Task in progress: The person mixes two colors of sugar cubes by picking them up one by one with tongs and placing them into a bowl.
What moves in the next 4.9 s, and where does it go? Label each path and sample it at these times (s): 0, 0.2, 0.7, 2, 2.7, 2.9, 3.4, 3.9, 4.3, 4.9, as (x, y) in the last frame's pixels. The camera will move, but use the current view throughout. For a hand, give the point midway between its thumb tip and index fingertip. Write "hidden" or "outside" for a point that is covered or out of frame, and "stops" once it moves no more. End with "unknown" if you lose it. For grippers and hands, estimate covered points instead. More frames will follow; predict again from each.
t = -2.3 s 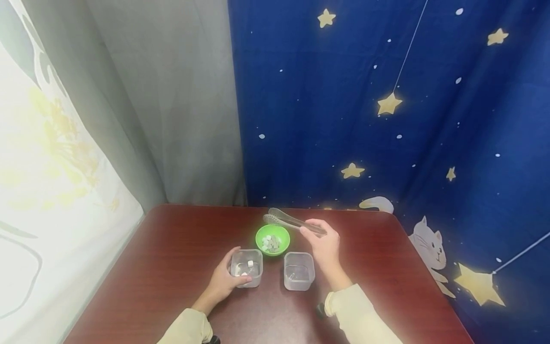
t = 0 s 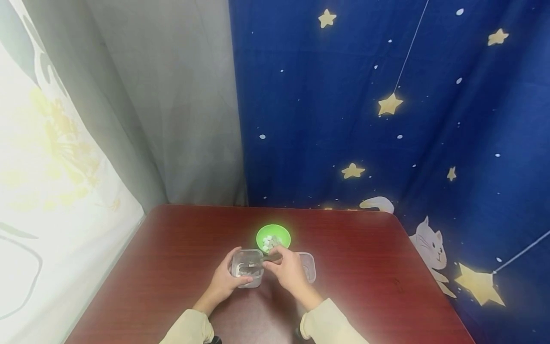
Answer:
metal tongs: (262, 261) (262, 260) (262, 260) (262, 260) (265, 253) (267, 251) (274, 242) (281, 235) (286, 232) (288, 233)
white sugar cube: hidden hidden hidden hidden (248, 254) (250, 250) (255, 239) (263, 230) hidden hidden
right hand: (261, 260) (261, 259) (258, 261) (259, 261) (266, 252) (269, 250) (276, 244) (284, 237) (290, 234) (292, 236)

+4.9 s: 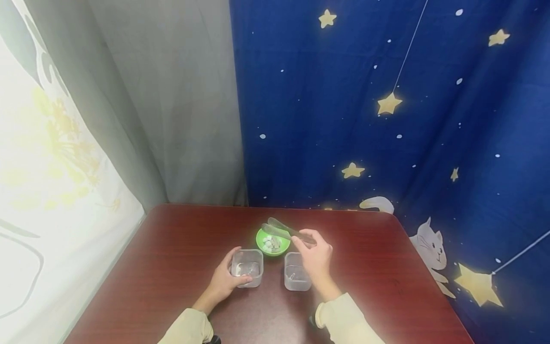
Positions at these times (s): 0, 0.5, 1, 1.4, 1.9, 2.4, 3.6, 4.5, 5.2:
metal tongs: (287, 232) (278, 241) (271, 248) (265, 254) (260, 260) stops
right hand: (291, 235) (283, 241) (273, 250) (267, 254) (261, 259) (257, 261) (257, 263) (256, 262) (260, 256)

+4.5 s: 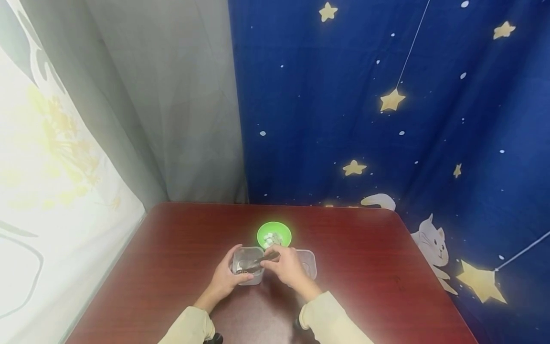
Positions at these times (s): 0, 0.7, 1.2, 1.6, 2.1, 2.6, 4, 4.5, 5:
metal tongs: (260, 260) (263, 257) (262, 257) (262, 256) (265, 251) (271, 242) (294, 225) (291, 228) (275, 247)
gray sugar cube: hidden hidden hidden hidden (244, 261) (250, 244) hidden hidden hidden
right hand: (258, 261) (261, 254) (260, 256) (261, 255) (266, 249) (272, 240) (301, 227) (297, 230) (277, 246)

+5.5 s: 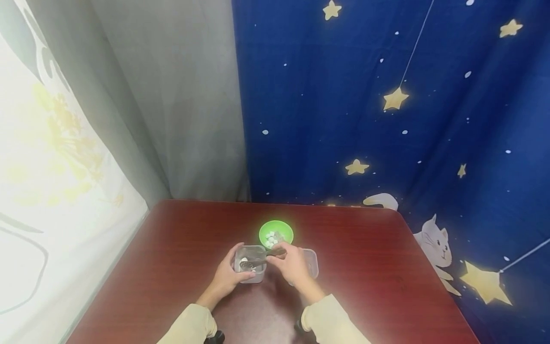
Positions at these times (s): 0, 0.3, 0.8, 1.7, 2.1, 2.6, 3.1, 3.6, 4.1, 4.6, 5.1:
metal tongs: (265, 256) (262, 257) (263, 257) (265, 254) (269, 248) (277, 234) (284, 225) (297, 215) (302, 213) (299, 219) (288, 232)
white sugar cube: (244, 260) (244, 260) (245, 260) (246, 259) (247, 251) (253, 235) (261, 223) (274, 212) hidden hidden hidden
right hand: (263, 255) (259, 256) (260, 258) (265, 253) (271, 245) (282, 232) (293, 223) (307, 214) (311, 213) (309, 219) (295, 229)

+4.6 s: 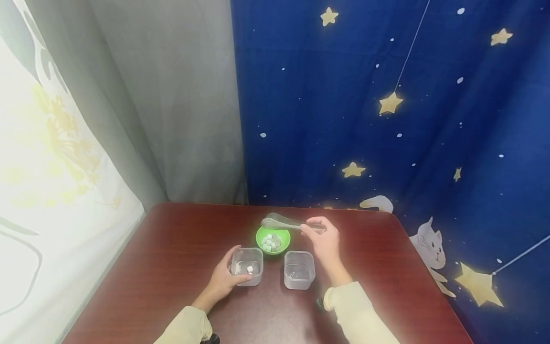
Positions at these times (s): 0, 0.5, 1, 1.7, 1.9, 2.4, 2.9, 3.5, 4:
metal tongs: (290, 225) (278, 236) (270, 246) (262, 256) (261, 258) (260, 257) (263, 252) (276, 234) (282, 226)
white sugar cube: (250, 269) (250, 269) (250, 269) hidden hidden hidden (247, 262) (255, 237) (261, 225)
right hand: (299, 226) (286, 234) (272, 244) (261, 253) (260, 256) (258, 256) (263, 250) (280, 233) (288, 225)

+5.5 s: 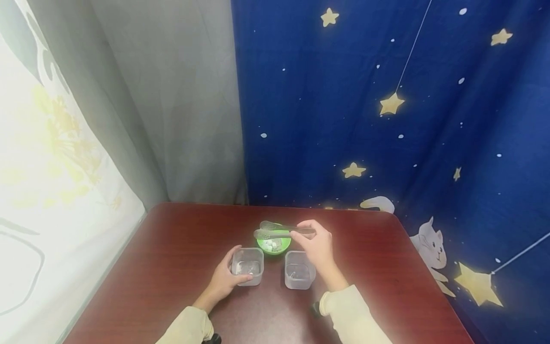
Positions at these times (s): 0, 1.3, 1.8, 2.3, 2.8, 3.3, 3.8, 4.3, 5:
metal tongs: (283, 231) (263, 256) (261, 258) (260, 258) (262, 257) (262, 258) (264, 254) (274, 241) (285, 227)
gray sugar cube: hidden hidden hidden hidden hidden hidden (249, 263) (256, 245) (264, 228)
right hand: (289, 231) (264, 251) (260, 258) (260, 258) (262, 254) (261, 258) (265, 251) (277, 237) (291, 225)

